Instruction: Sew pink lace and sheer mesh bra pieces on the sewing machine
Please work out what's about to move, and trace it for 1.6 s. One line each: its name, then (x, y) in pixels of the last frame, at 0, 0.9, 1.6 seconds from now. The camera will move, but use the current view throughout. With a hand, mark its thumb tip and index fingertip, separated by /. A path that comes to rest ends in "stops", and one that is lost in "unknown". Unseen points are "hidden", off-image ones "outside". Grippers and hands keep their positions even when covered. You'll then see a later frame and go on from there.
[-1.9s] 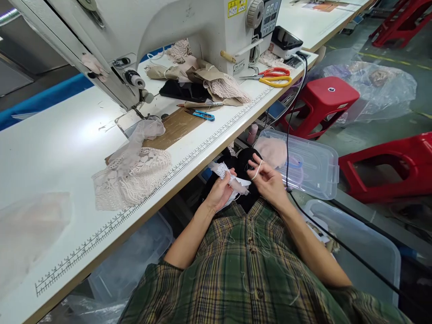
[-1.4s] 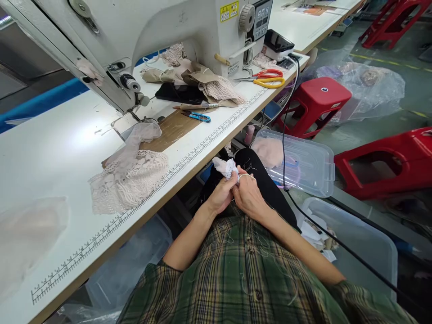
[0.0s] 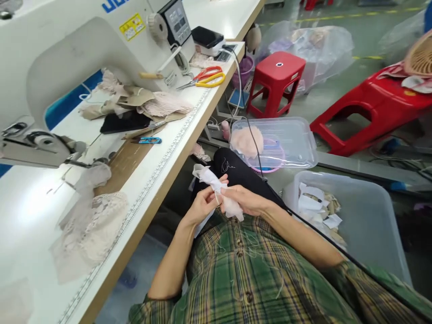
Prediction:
small bundle of white and pink fabric: (219, 191) (297, 192) hidden
white face mask: (203, 222) hidden (207, 213)
right hand: (218, 191)/(217, 206) (293, 185)/(291, 192) (249, 196)/(245, 194)

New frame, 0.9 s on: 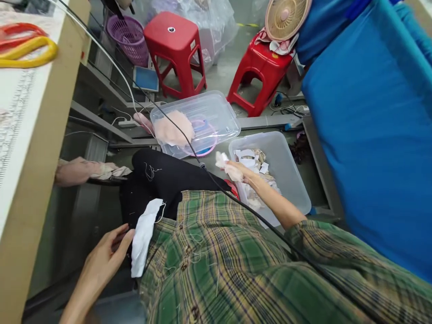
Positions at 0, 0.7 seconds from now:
right hand: (224, 163)/(225, 170) (185, 198)/(182, 196)

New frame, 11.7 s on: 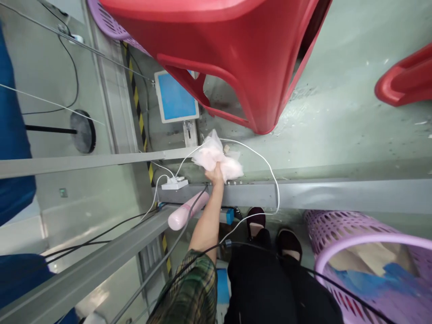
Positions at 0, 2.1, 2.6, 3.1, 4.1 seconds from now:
loose bunch of pale pink fabric: (217, 157) hidden outside outside hidden

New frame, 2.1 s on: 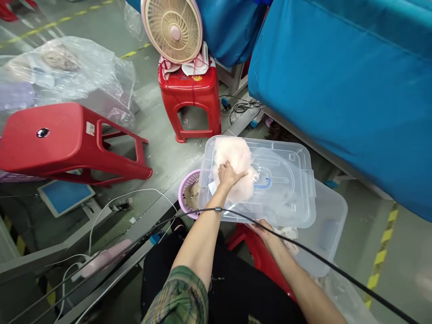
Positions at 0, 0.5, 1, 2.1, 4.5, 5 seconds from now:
clear plastic box lid: hidden hidden (295, 200) (233, 203) hidden hidden
stack of pale pink fabric pieces: hidden hidden (273, 169) (228, 191) hidden hidden
loose bunch of pale pink fabric: (235, 181) (247, 180) (257, 180) hidden hidden hidden
red plastic stool: (262, 255) (262, 255) (262, 255) outside hidden hidden
left hand: (245, 172)/(228, 161) (209, 215)/(198, 201) (193, 253)/(183, 242) (200, 280)/(198, 281) unknown

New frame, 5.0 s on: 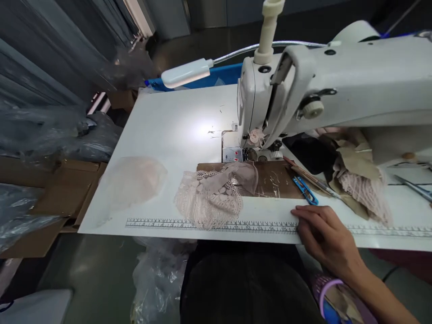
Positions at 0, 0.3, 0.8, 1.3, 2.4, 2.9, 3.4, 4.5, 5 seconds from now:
sheer pink mesh piece: (235, 177) (239, 178) (240, 183) (239, 174) (233, 165) (240, 175) (238, 173) (228, 170) (230, 184)
right hand: (301, 225)/(291, 214) (262, 182)/(259, 171) (251, 184)/(255, 181) (264, 174)/(270, 188) (247, 158)/(249, 164) (244, 174)/(247, 182) (241, 181)/(241, 179) (236, 184)/(236, 171) (249, 170)/(238, 174)

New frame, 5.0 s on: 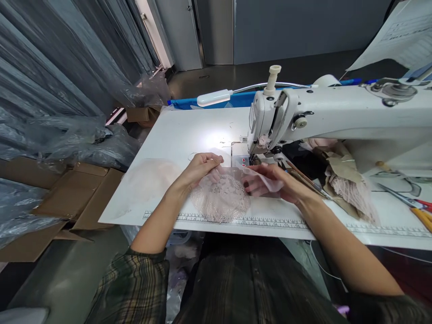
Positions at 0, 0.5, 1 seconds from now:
sheer pink mesh piece: (240, 181) (248, 186) (251, 183)
right hand: (257, 168)/(246, 174) (241, 184)/(246, 173) (267, 180)/(255, 172)

